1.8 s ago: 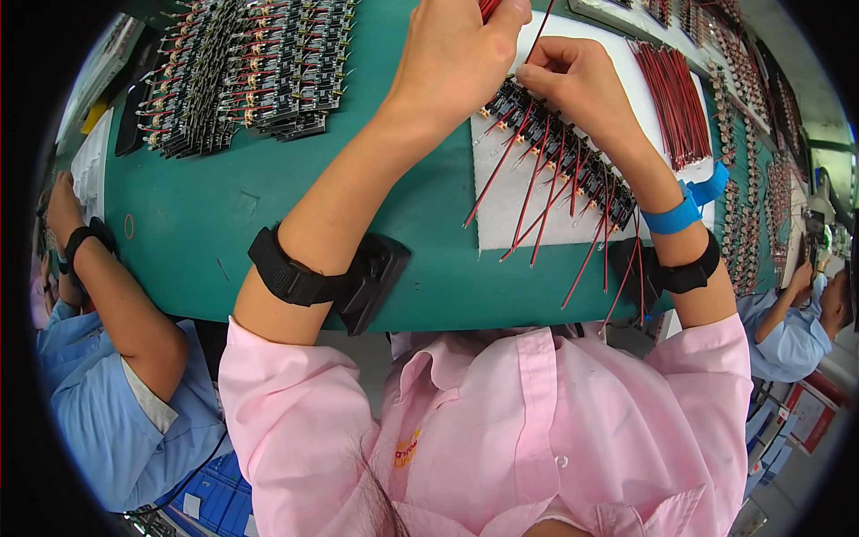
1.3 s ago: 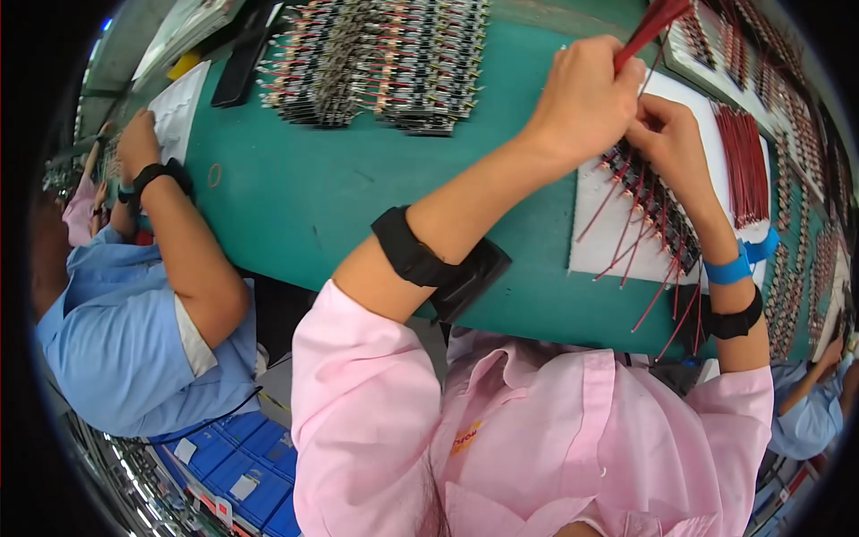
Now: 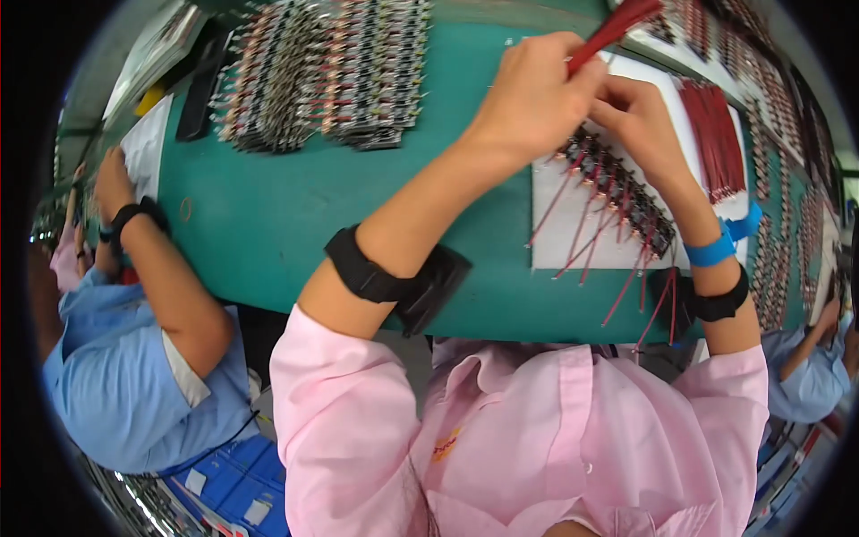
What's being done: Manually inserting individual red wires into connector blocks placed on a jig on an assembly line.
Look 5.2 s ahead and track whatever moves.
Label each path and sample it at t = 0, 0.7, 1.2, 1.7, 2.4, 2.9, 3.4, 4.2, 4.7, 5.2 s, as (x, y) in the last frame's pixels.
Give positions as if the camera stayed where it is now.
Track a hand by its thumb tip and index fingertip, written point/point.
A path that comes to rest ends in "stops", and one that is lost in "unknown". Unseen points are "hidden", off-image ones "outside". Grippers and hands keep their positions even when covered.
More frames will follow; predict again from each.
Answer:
bundle of red wires: (608, 32) (645, 54) (659, 64) (618, 59) (605, 76) (590, 56) (600, 58) (574, 55) stops
single red wire: hidden hidden hidden (628, 84) (616, 87) (622, 74) (641, 66) (611, 77) stops
left hand: (613, 74)/(598, 76) (622, 97)/(609, 101) (622, 108)/(616, 110) (611, 114)/(593, 116) (591, 121)/(575, 121) (593, 93)/(574, 97) (604, 105)/(583, 104) (594, 78)/(575, 91) stops
right hand: (595, 108)/(593, 106) (647, 85)/(644, 92) (646, 96)/(643, 102) (622, 108)/(626, 117) (602, 118)/(607, 126) (600, 114)/(605, 122) (614, 100)/(613, 106) (592, 118)/(600, 127) stops

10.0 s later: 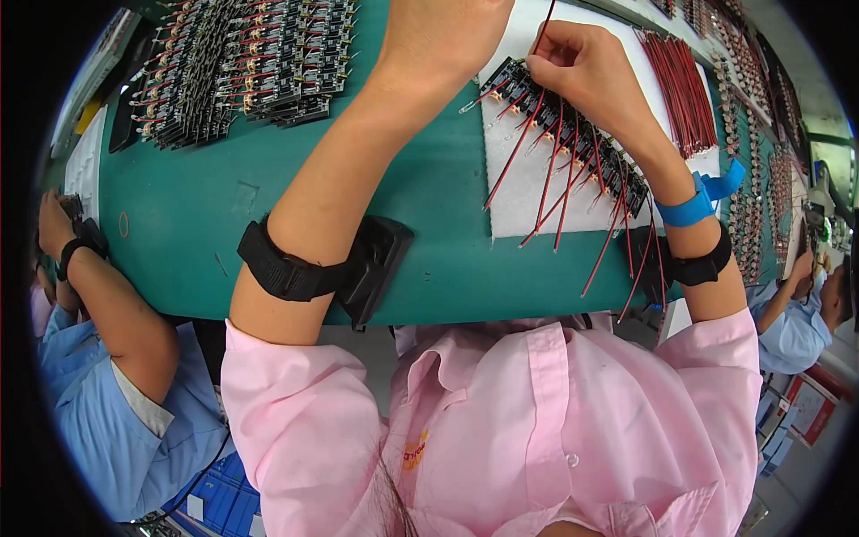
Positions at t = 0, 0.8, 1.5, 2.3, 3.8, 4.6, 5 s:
single red wire: (545, 24) (555, 8) outside hidden hidden hidden hidden
single red wire: hidden hidden hidden hidden (582, 6) (561, 24) (562, 24)
left hand: outside outside/(485, 22) (536, 44)/(521, 50) outside/(531, 15) (547, 41)/(516, 50) (531, 12)/(490, 34) (530, 11)/(496, 33)
right hand: (533, 60)/(545, 65) (530, 63)/(538, 71) (546, 47)/(547, 57) (606, 7)/(603, 7) (557, 39)/(566, 53) (531, 63)/(537, 69) (532, 64)/(538, 71)

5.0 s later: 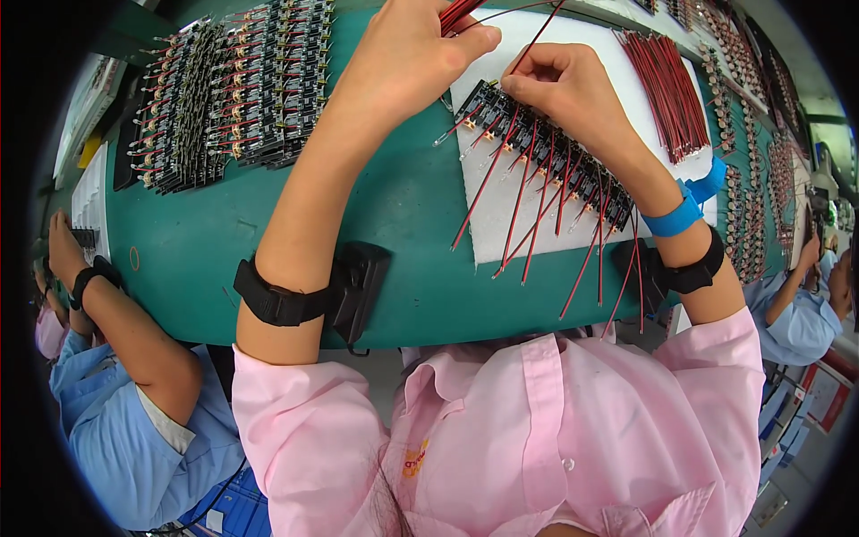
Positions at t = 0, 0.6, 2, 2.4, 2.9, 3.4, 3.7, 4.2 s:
bundle of red wires: (458, 12) (460, 11) (465, 11) (466, 13) (468, 11) (463, 13) (461, 13) (493, 6)
single red wire: (536, 36) (537, 35) (531, 36) (529, 34) (534, 33) (524, 37) (519, 37) (554, 18)
left hand: (495, 31)/(464, 58) (495, 30)/(467, 54) (502, 30)/(480, 51) (502, 27)/(479, 45) (500, 27)/(477, 42) (501, 31)/(474, 50) (504, 32)/(475, 58) (500, 47)/(473, 59)
right hand: (508, 82)/(515, 87) (509, 83)/(517, 87) (510, 82)/(520, 85) (511, 79)/(524, 85) (513, 78)/(526, 85) (509, 82)/(523, 86) (508, 80)/(522, 86) (514, 59)/(517, 65)

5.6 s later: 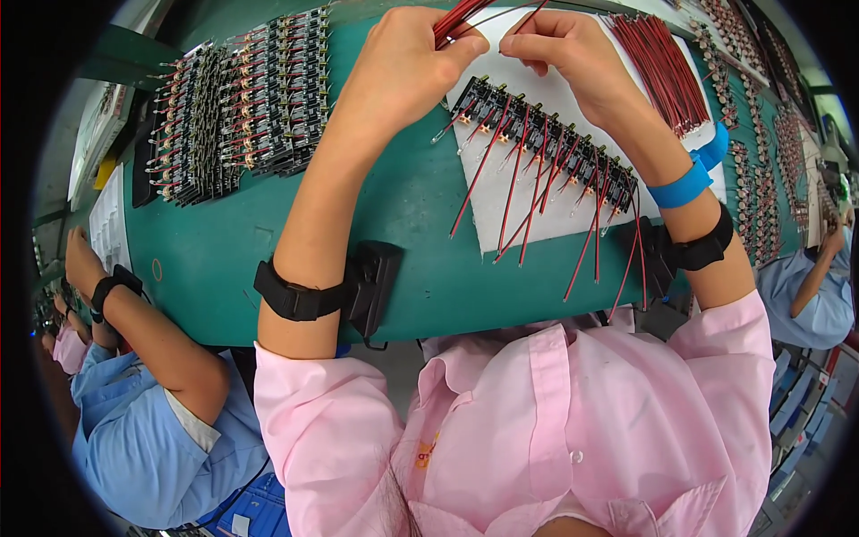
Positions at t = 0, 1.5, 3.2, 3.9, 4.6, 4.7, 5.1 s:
bundle of red wires: (458, 17) (475, 9) (460, 16) (456, 18) outside outside outside
single red wire: (528, 17) hidden hidden (512, 29) (518, 37) (531, 71) hidden
left hand: (492, 44)/(475, 52) (485, 57)/(467, 61) (479, 39)/(456, 55) (475, 40)/(451, 55) outside outside outside

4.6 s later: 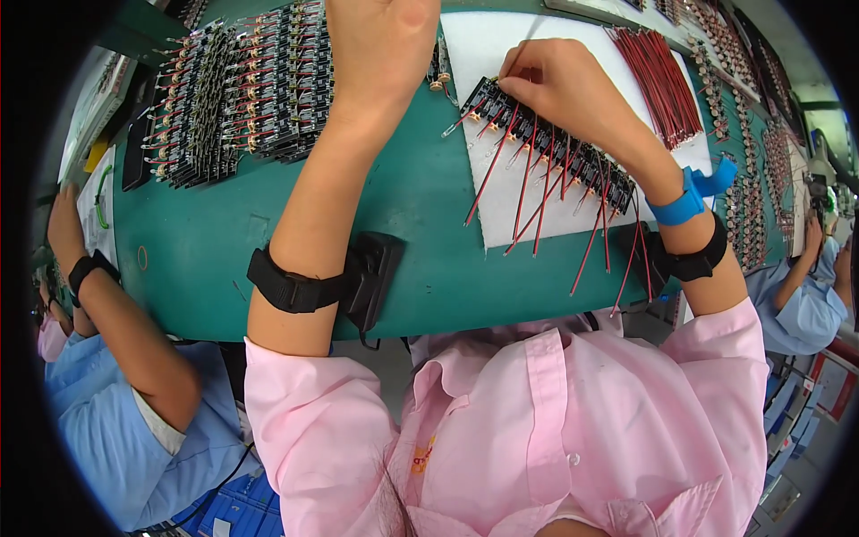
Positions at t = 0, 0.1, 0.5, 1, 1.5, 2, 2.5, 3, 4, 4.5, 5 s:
bundle of red wires: outside outside outside outside (436, 51) (421, 71) (476, 48) outside outside outside outside
single red wire: (523, 43) (534, 76) hidden hidden hidden hidden hidden hidden hidden hidden hidden
circuit board strip with red wires: (553, 141) (553, 141) (553, 141) (553, 141) (550, 139) (540, 143) (570, 123) (601, 107) stops
left hand: outside outside outside outside/(414, 5) (435, 86)/(412, 102) (427, 104)/(414, 128) (472, 77)/(434, 100) (507, 27)/(487, 49) outside outside outside
right hand: (511, 80)/(513, 76) (513, 82)/(512, 79) (529, 88)/(519, 84) (631, 103)/(626, 99) (627, 221)/(614, 201) (631, 213)/(603, 196) (641, 208)/(621, 186) (662, 204)/(644, 183) (583, 345)/(561, 345) (634, 282)/(623, 274) (634, 270)/(624, 264)

